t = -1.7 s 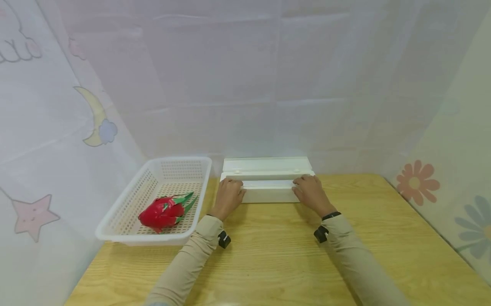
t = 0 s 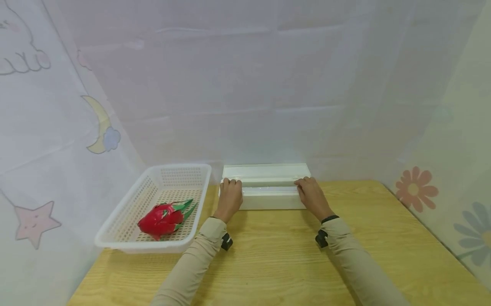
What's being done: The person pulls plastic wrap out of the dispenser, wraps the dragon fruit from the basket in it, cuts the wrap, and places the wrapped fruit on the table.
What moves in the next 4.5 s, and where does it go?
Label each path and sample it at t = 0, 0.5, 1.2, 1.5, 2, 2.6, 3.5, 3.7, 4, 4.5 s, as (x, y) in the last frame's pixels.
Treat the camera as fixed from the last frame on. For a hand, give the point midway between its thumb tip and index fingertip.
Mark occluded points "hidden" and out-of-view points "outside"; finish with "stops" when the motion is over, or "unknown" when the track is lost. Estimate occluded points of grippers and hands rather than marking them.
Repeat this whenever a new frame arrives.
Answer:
left hand: (244, 190) (244, 187) (244, 184) (244, 183) (243, 179) (241, 178) (241, 175) (241, 174) stops
right hand: (302, 186) (303, 185) (306, 183) (306, 182) (308, 181) (310, 178) (315, 175) (315, 174) (316, 174) (321, 173)

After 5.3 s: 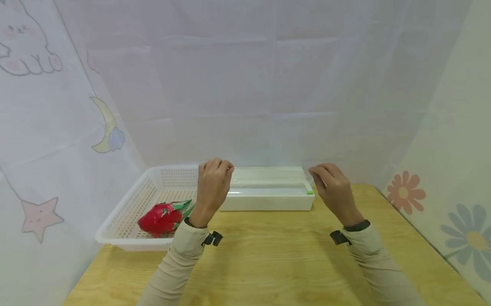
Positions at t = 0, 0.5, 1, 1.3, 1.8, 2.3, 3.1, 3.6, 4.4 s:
clear plastic wrap sheet: (270, 181) (270, 180) (271, 182) (272, 185) (271, 197) (270, 210) (270, 216) (269, 218) (268, 223)
left hand: (238, 169) (237, 169) (236, 173) (236, 181) (234, 208) (234, 232) (236, 244) (236, 245) (236, 252)
right hand: (317, 172) (319, 172) (322, 176) (326, 184) (328, 209) (329, 238) (326, 251) (320, 252) (314, 255)

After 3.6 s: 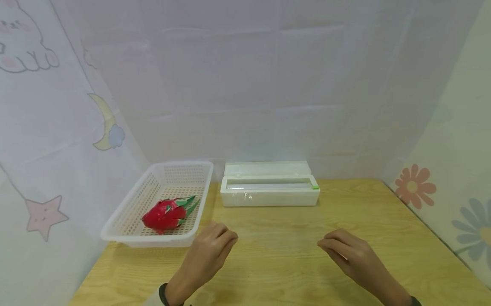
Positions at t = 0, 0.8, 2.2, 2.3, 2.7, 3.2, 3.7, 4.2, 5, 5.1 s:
clear plastic wrap sheet: (275, 215) (273, 220) (273, 232) stops
left hand: (241, 243) (242, 249) (244, 270) (244, 271) (242, 280) (241, 279) (244, 274) (248, 264) (240, 245) (239, 244)
right hand: (328, 250) (321, 253) (314, 274) (313, 275) (314, 279) (313, 276) (313, 266) (314, 257) (320, 243) (320, 242)

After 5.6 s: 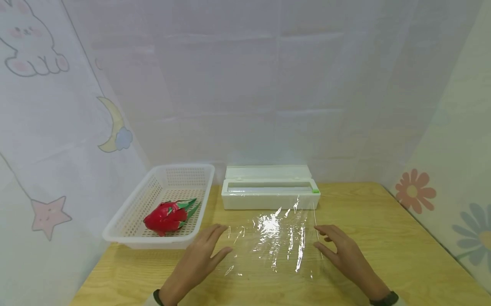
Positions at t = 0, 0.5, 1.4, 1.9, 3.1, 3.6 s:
left hand: (234, 240) (229, 236) (224, 232) (219, 227) (202, 216) (199, 213)
right hand: (321, 237) (323, 232) (326, 223) (327, 218) (325, 210) (326, 206)

